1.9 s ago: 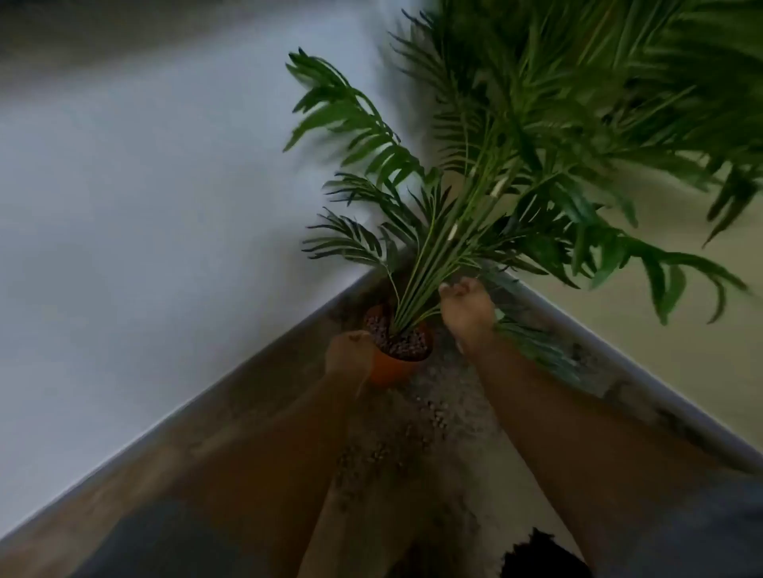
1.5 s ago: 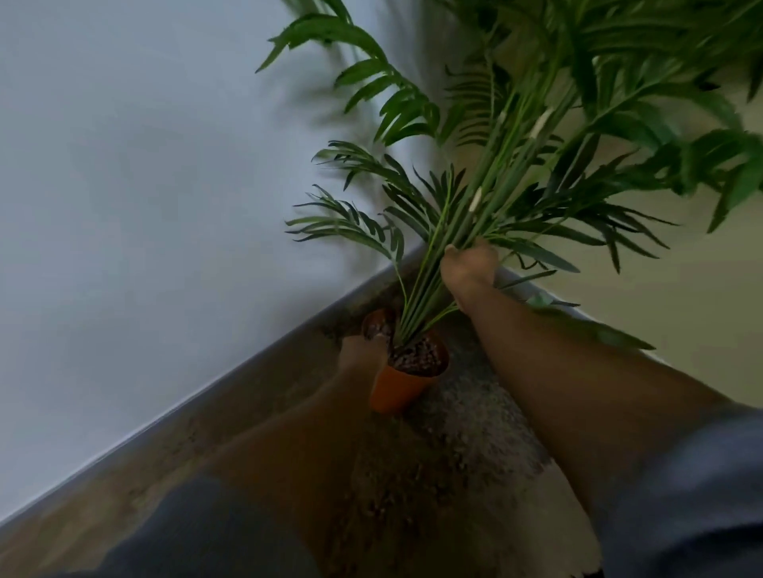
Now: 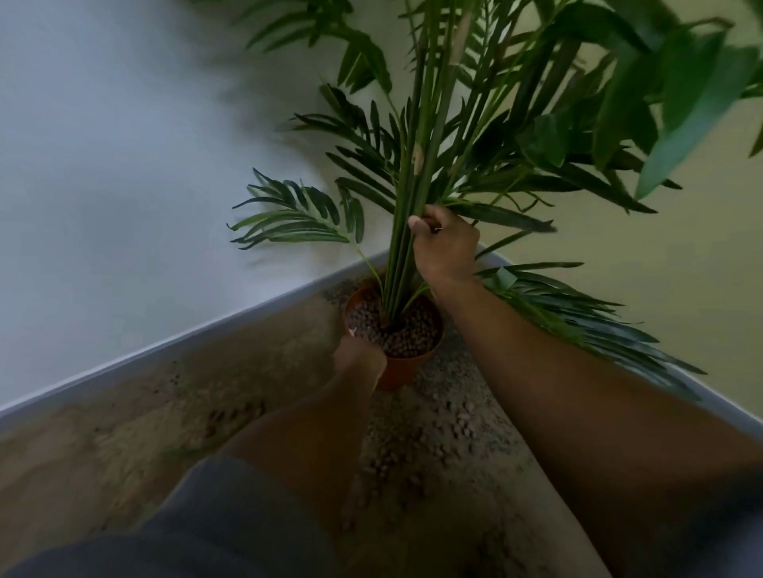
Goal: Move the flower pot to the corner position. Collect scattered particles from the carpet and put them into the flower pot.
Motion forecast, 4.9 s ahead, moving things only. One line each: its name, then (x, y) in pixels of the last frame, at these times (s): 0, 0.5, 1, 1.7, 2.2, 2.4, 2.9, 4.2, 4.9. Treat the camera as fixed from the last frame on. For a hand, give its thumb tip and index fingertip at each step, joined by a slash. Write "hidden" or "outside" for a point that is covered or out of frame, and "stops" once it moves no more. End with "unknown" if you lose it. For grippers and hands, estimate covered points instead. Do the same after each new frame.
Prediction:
brown clay pebbles: (411, 447) (411, 447) (411, 447) (411, 447) (411, 447) (411, 447) (242, 427) (294, 404) (368, 326)
right hand: (413, 216)/(417, 214) (416, 229)/(417, 228) (367, 266)/(399, 238) (279, 391)/(285, 387) (246, 440)/(262, 398) (249, 436)/(260, 400) (256, 433)/(256, 427) (303, 392)/(298, 391) (404, 328)/(396, 325)

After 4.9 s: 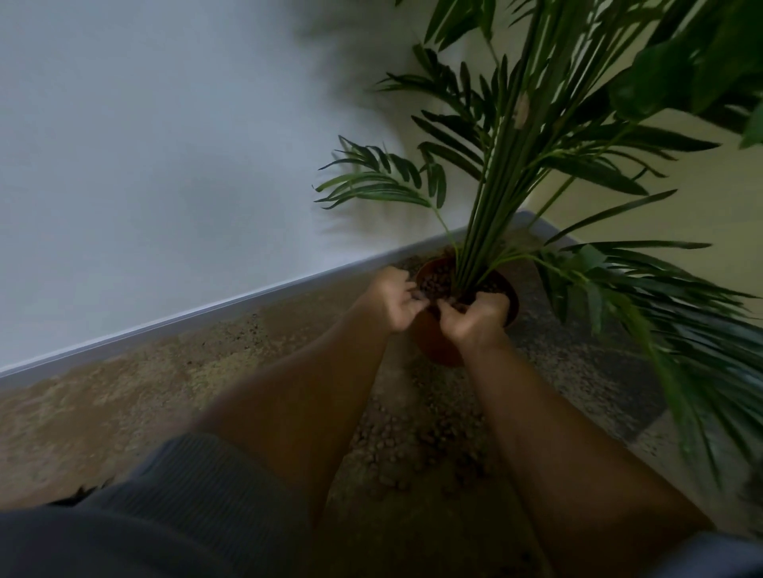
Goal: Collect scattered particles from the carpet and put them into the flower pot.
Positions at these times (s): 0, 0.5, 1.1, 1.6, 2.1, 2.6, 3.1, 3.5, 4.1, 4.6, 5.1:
brown clay pebbles: (439, 296) (379, 432) (379, 432) (333, 397) (329, 390) (355, 380) (365, 373) (427, 298) (366, 439) stops
left hand: (407, 278)/(415, 278) (366, 285)/(376, 281) (309, 354)/(312, 350) (328, 379)/(329, 369) (321, 380)/(329, 378) (330, 362)/(338, 358) (326, 348)/(337, 347) (378, 286)/(388, 283) (386, 280)/(397, 281) (304, 348)/(311, 352) (292, 428)/(291, 412)
right hand: (481, 298)/(470, 297) (444, 302)/(434, 298) (342, 380)/(351, 374) (327, 413)/(331, 401) (336, 407)/(336, 405) (362, 383)/(360, 382) (386, 366)/(375, 366) (444, 295)/(433, 283) (452, 301)/(441, 297) (356, 358)/(349, 353) (337, 393)/(342, 372)

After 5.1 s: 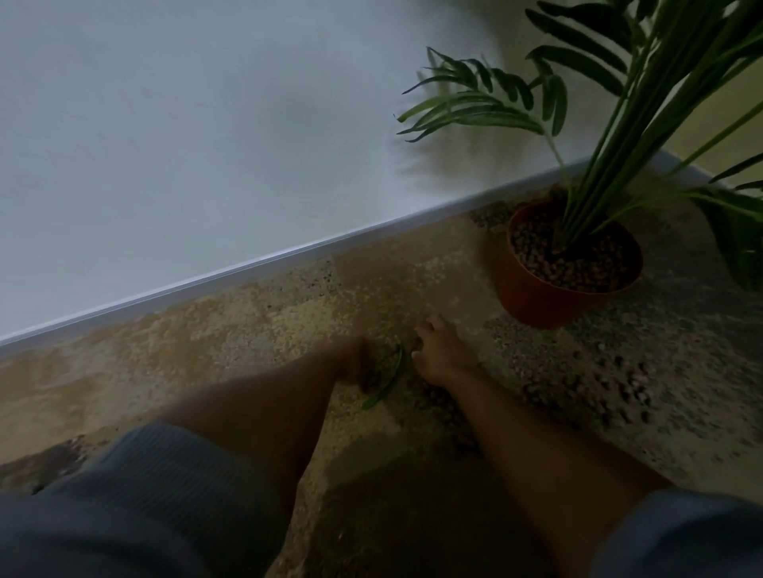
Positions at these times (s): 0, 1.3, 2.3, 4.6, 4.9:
brown clay pebbles: (438, 405) (420, 360) (451, 295) (444, 390) (446, 383)
left hand: (368, 378)/(366, 363) (387, 342)/(384, 351) (407, 291)/(429, 283) (434, 333)/(443, 324) (425, 396)/(442, 337)
right hand: (413, 348)/(418, 326) (436, 339)/(433, 337) (471, 278)/(451, 274) (460, 351)/(464, 353) (441, 398)/(472, 368)

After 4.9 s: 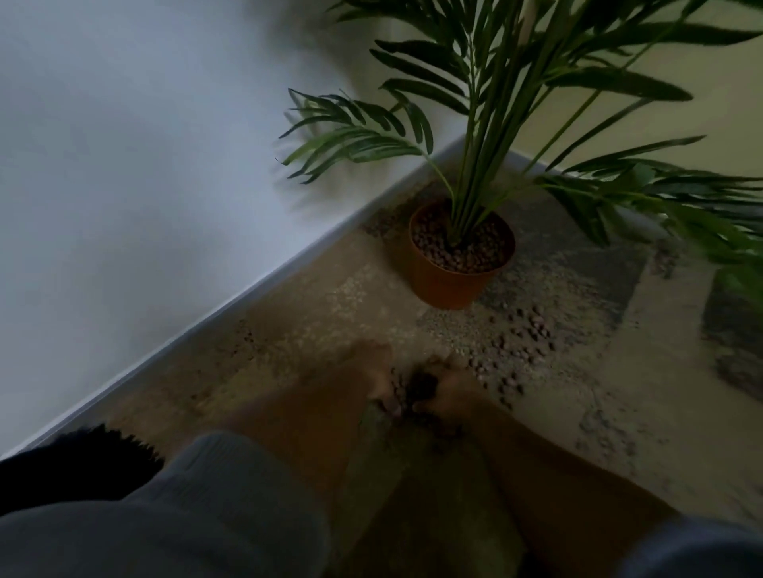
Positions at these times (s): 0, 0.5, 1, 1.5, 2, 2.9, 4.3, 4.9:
brown clay pebbles: (412, 391) (413, 386) (407, 393) (417, 383) (442, 289) (419, 422) (388, 396) (413, 389)
left hand: (401, 412)/(389, 351) (405, 407)/(409, 397) (382, 388)/(391, 386) (394, 370)/(404, 368) (403, 260)/(418, 258) (387, 282)/(394, 280) (381, 418)/(378, 396) (379, 401)/(379, 395)
right hand: (414, 406)/(425, 366) (405, 395)/(408, 371) (403, 396)/(405, 384) (425, 385)/(419, 379) (457, 284)/(451, 277) (448, 300)/(437, 297) (386, 401)/(379, 389) (409, 379)/(409, 371)

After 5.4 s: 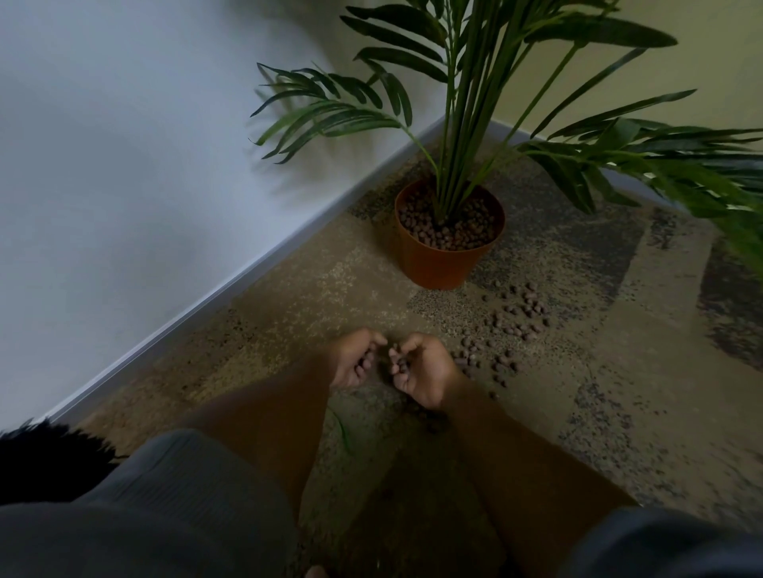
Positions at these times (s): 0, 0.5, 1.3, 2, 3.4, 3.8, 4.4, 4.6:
brown clay pebbles: (386, 361) (396, 338) (433, 220) (424, 408) (419, 399) (428, 402) (419, 392) (418, 382)
left hand: (381, 344)/(372, 347) (364, 311)/(374, 311) (401, 200)/(415, 213) (362, 284)/(373, 283) (390, 405)/(397, 375) (402, 424)/(415, 385) (405, 410)/(405, 398) (407, 393)/(407, 390)
right hand: (399, 351)/(396, 353) (410, 332)/(405, 330) (471, 214)/(455, 214) (389, 323)/(389, 322) (436, 388)/(429, 382) (437, 441)/(438, 370) (414, 402)/(413, 392) (416, 398)/(411, 391)

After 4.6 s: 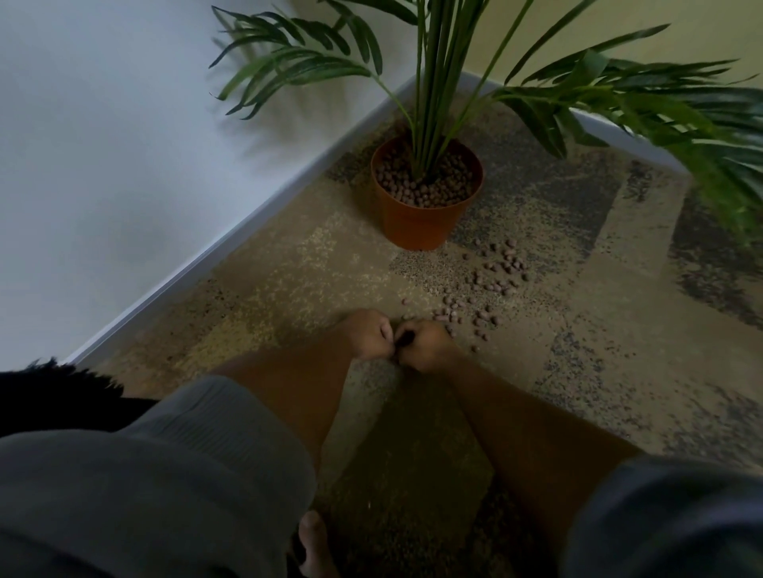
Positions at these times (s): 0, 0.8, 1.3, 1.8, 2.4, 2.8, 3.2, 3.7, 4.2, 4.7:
brown clay pebbles: (402, 340) (395, 327) (396, 320) (399, 288) (402, 220) (419, 176) (408, 323) stops
left hand: (391, 351)/(391, 347) (383, 311)/(391, 308) (390, 298)/(401, 294) (389, 263)/(408, 266) (357, 200)/(379, 194) (374, 154)/(395, 171) (355, 192)/(368, 185) (382, 290)/(387, 282) (402, 366)/(398, 328) (396, 341)/(397, 336)
right hand: (400, 355)/(395, 349) (401, 326)/(395, 322) (405, 315)/(392, 306) (418, 282)/(399, 273) (439, 215)/(416, 210) (454, 167)/(434, 165) (434, 206)/(420, 201) (411, 297)/(411, 298) (408, 327)/(400, 315) (412, 322)/(406, 319)

